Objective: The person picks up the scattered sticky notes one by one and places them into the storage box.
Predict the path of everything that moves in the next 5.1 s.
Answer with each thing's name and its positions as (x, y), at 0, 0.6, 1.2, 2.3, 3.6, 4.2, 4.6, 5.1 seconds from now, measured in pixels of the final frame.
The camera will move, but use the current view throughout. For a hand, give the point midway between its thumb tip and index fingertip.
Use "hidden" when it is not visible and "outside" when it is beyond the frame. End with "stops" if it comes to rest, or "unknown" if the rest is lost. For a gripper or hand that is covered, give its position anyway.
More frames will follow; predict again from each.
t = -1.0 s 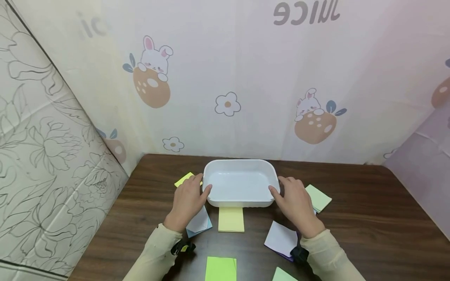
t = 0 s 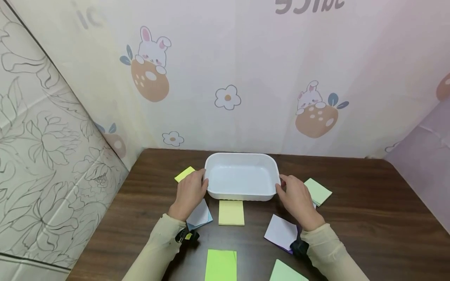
left hand: (213, 176) (213, 174) (213, 173) (214, 171) (235, 182) (246, 190) (251, 196) (255, 201)
right hand: (286, 183) (286, 182) (286, 181) (292, 177) (307, 175) (313, 179) (320, 184) (323, 189)

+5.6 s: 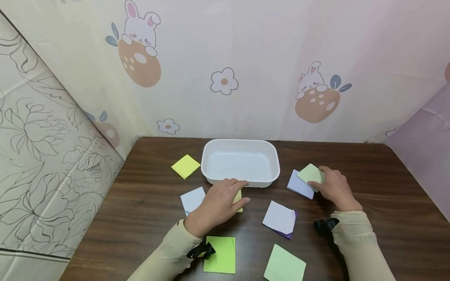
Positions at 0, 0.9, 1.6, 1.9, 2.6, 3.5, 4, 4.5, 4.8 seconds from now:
pale green sticky note pad: (311, 176) (312, 175) (310, 171) (310, 170) (303, 169) (294, 164) (283, 159) (274, 160) (270, 159)
left hand: (255, 193) (256, 192) (262, 190) (263, 188) (263, 187) (263, 180) (260, 174) (256, 171) (255, 168)
right hand: (322, 177) (327, 168) (325, 163) (325, 161) (317, 161) (306, 159) (294, 156) (284, 154) (280, 152)

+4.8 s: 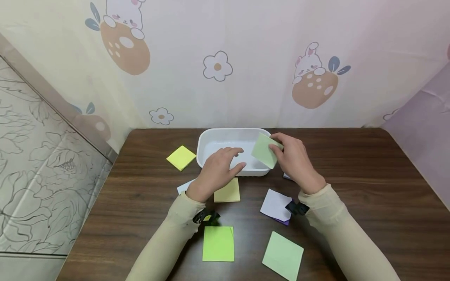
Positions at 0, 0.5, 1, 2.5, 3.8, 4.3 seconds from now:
pale green sticky note pad: (266, 151) (261, 150) (259, 148) (251, 157) stops
left hand: (251, 159) (249, 156) (250, 153) (245, 154) stops
right hand: (277, 141) (271, 142) (268, 139) (259, 147) (259, 150) (260, 152)

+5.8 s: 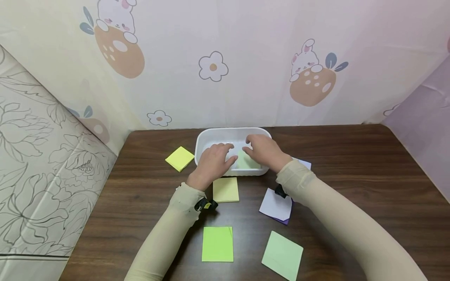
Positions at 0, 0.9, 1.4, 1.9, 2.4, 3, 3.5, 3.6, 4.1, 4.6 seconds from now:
left hand: (241, 152) (241, 155) (241, 158) (243, 159) (239, 159) (227, 153) (215, 150) (213, 149) (206, 147) (200, 146)
right hand: (252, 146) (250, 152) (251, 159) (249, 163) (250, 163) (246, 164) (242, 166) (241, 167) (236, 168) (231, 167)

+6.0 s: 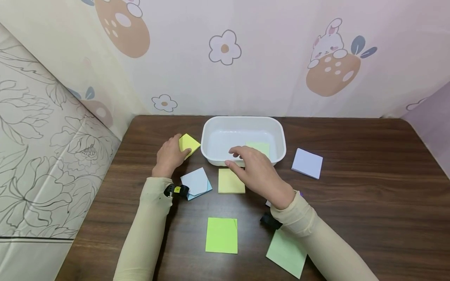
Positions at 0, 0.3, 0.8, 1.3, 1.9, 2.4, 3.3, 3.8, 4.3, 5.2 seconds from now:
left hand: (191, 142) (191, 142) (193, 143) (192, 143) (188, 142) (188, 141) (189, 141) (191, 140) (190, 138) (186, 133)

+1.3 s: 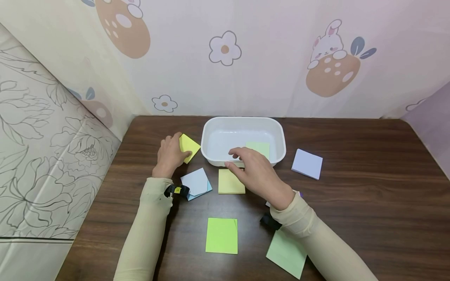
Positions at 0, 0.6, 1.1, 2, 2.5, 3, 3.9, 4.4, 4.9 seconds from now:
left hand: (192, 143) (188, 143) (188, 141) (190, 141) (191, 140) (190, 138) (186, 134) (187, 131) (190, 131)
right hand: (234, 159) (235, 160) (233, 161) (233, 161) (226, 165) (222, 162) (207, 153) (207, 146) (207, 142)

